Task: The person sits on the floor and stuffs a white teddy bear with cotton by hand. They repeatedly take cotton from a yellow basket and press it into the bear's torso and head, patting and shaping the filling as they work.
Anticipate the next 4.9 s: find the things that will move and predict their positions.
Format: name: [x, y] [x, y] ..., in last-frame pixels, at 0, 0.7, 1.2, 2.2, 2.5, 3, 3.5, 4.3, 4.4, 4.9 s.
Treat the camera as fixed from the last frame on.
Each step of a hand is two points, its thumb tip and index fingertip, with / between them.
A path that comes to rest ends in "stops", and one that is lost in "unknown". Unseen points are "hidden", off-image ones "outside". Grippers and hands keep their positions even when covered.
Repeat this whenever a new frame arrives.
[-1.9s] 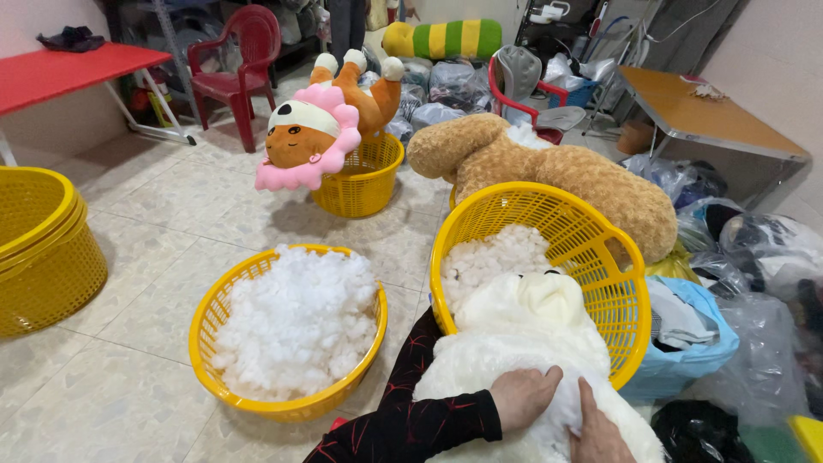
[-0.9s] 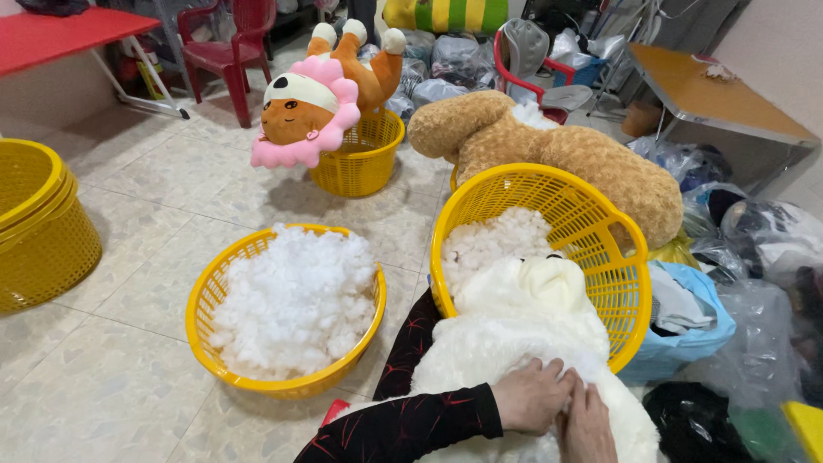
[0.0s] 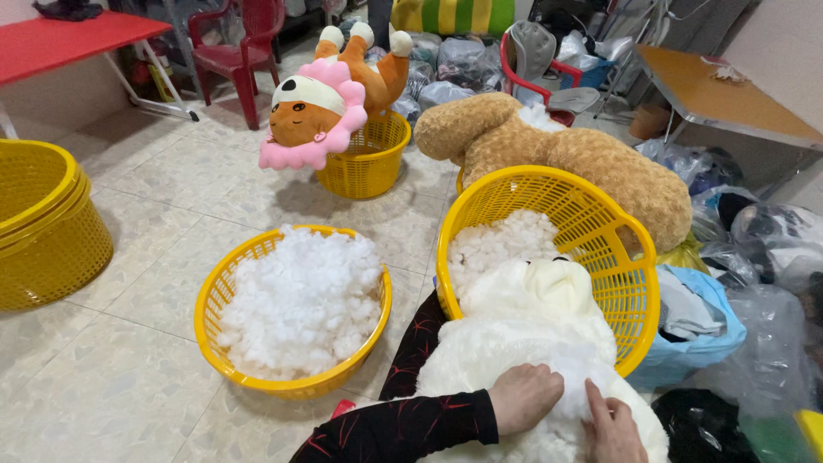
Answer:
white teddy bear: [536, 364] [529, 366] [529, 366] [529, 365] [529, 363] [529, 361] [532, 369] [544, 392] stops
left hand: [548, 397]/[548, 392] [553, 400]/[554, 391] [558, 401]/[561, 387] [561, 435]/[586, 391] [542, 402]/[537, 402] [557, 404]/[575, 375] [533, 419]/[544, 396] [532, 382]/[534, 381] [539, 397]/[547, 382] [538, 403]/[534, 401]
right hand: [584, 426]/[589, 384] [558, 409]/[561, 377] [560, 406]/[563, 381] [583, 404]/[583, 374] [586, 397]/[585, 376] [559, 394]/[560, 366] [580, 427]/[584, 389] [601, 420]/[605, 404] [591, 430]/[603, 403] [584, 421]/[582, 421]

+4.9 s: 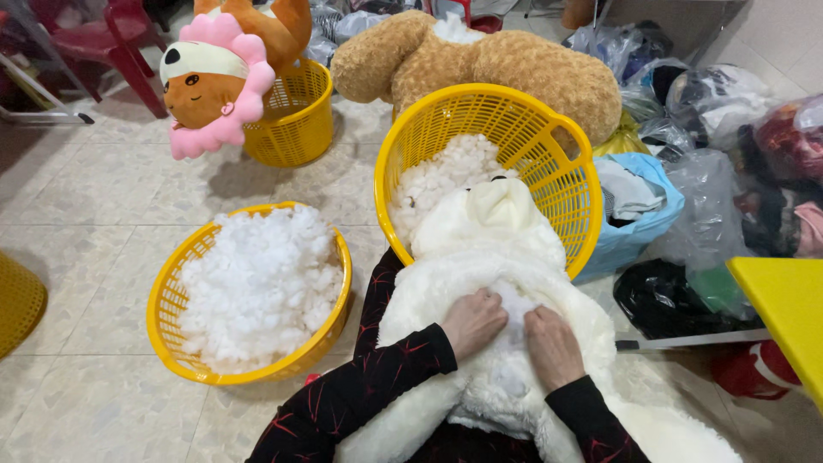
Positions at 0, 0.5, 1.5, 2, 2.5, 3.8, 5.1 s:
white teddy bear: [495, 309] [494, 307] [491, 309] [507, 321] [511, 320] [480, 379] [480, 379]
left hand: [493, 323]/[489, 322] [477, 286]/[487, 280] [475, 297]/[470, 290] [537, 355]/[563, 333] [570, 331]/[574, 324] [499, 264]/[495, 268] [457, 151]/[449, 153]
right hand: [535, 327]/[534, 327] [518, 340]/[525, 296] [517, 311]/[509, 297] [572, 328]/[588, 335] [580, 347]/[581, 353] [555, 227]/[558, 227] [499, 159]/[495, 160]

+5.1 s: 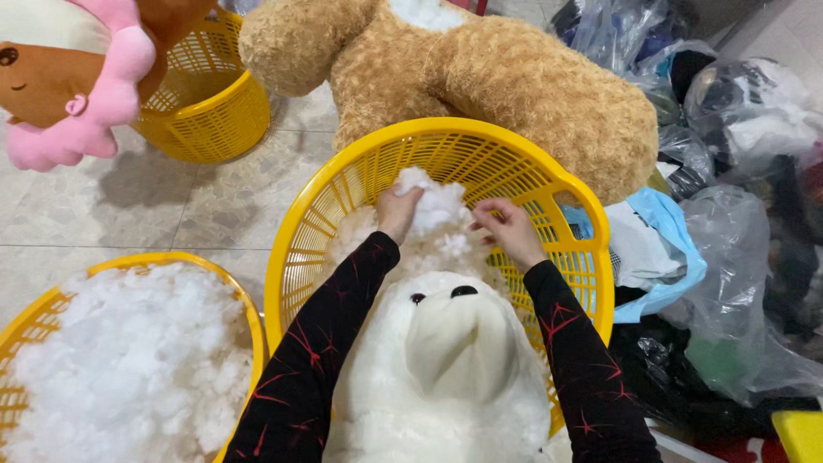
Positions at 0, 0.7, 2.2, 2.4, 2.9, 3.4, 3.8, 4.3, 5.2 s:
white teddy bear: [444, 418] [444, 418] outside outside outside outside outside outside outside
clump of white cotton: [437, 208] outside outside outside hidden hidden hidden hidden hidden
left hand: [421, 191]/[411, 186] outside outside outside outside outside outside outside outside
right hand: [478, 220]/[473, 216] outside outside outside outside outside outside outside outside

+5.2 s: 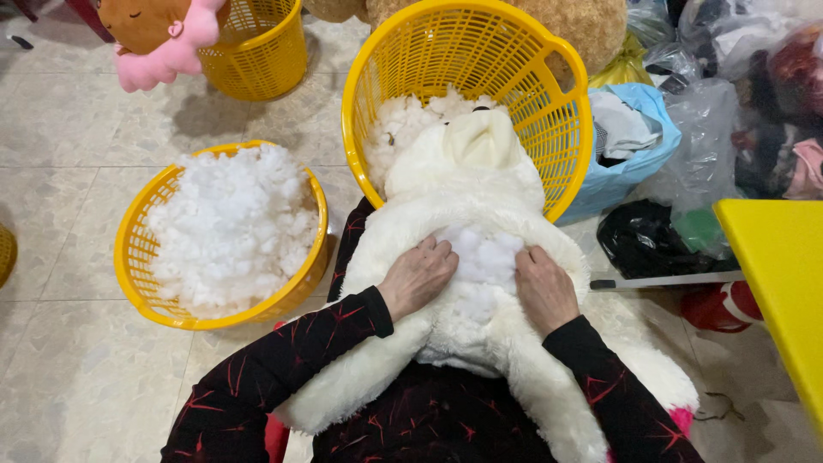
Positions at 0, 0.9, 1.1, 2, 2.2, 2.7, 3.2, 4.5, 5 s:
left hand: [439, 266]/[440, 264] [466, 262]/[478, 225] [453, 250]/[450, 246] [457, 301]/[478, 262] [457, 255]/[463, 250] [459, 289]/[475, 265] [454, 304]/[482, 256] [520, 265]/[521, 259] [530, 283]/[538, 258]
right hand: [521, 269]/[522, 265] [497, 259]/[488, 245] [486, 281]/[489, 262] [491, 291]/[493, 284] [498, 262]/[501, 255] [488, 305]/[479, 293] [533, 255]/[539, 254] [555, 250]/[559, 247] [553, 255]/[556, 251]

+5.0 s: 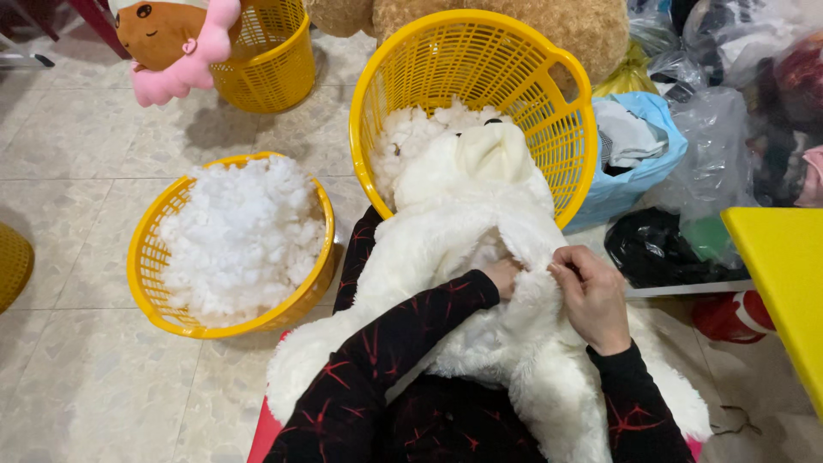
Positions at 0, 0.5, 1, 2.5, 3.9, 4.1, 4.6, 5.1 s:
white teddy bear: [472, 268] [471, 266] [476, 269] [477, 266] [475, 263] [468, 299] stops
left hand: [536, 292]/[544, 267] [470, 258]/[471, 247] [456, 236]/[455, 235] [463, 265]/[471, 244] [444, 272]/[447, 266] [437, 215]/[437, 214] [430, 145]/[406, 110] [456, 133]/[436, 124]
right hand: [557, 265]/[560, 260] [534, 265]/[538, 247] [461, 287]/[464, 280] [492, 272]/[487, 253] [496, 302]/[503, 288] [518, 241]/[506, 230] [489, 152]/[508, 137] [449, 151]/[449, 144]

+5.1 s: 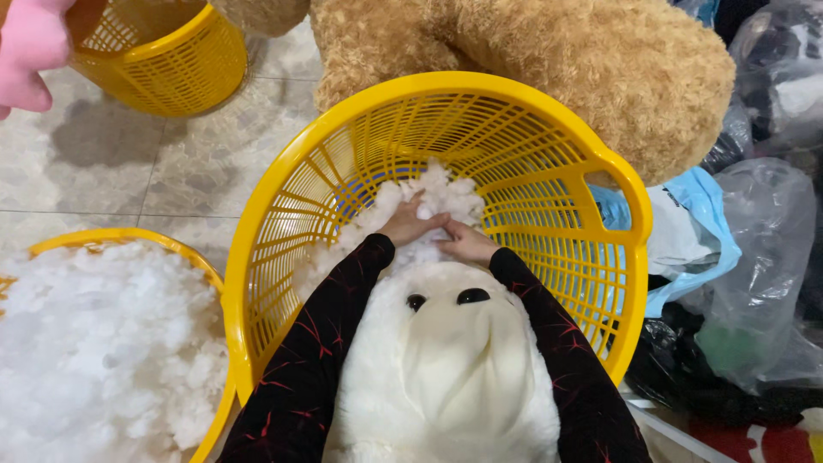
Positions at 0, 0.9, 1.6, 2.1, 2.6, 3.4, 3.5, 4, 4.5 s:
white teddy bear: [447, 418] [447, 418] [450, 394] [458, 400] [460, 385] [458, 382] [455, 381] [455, 399] [457, 372]
clump of white cotton: [437, 212] outside outside outside hidden hidden hidden hidden hidden
left hand: [448, 220]/[421, 190] outside outside outside outside outside outside outside outside
right hand: [435, 244]/[436, 222] outside outside outside outside outside outside outside outside

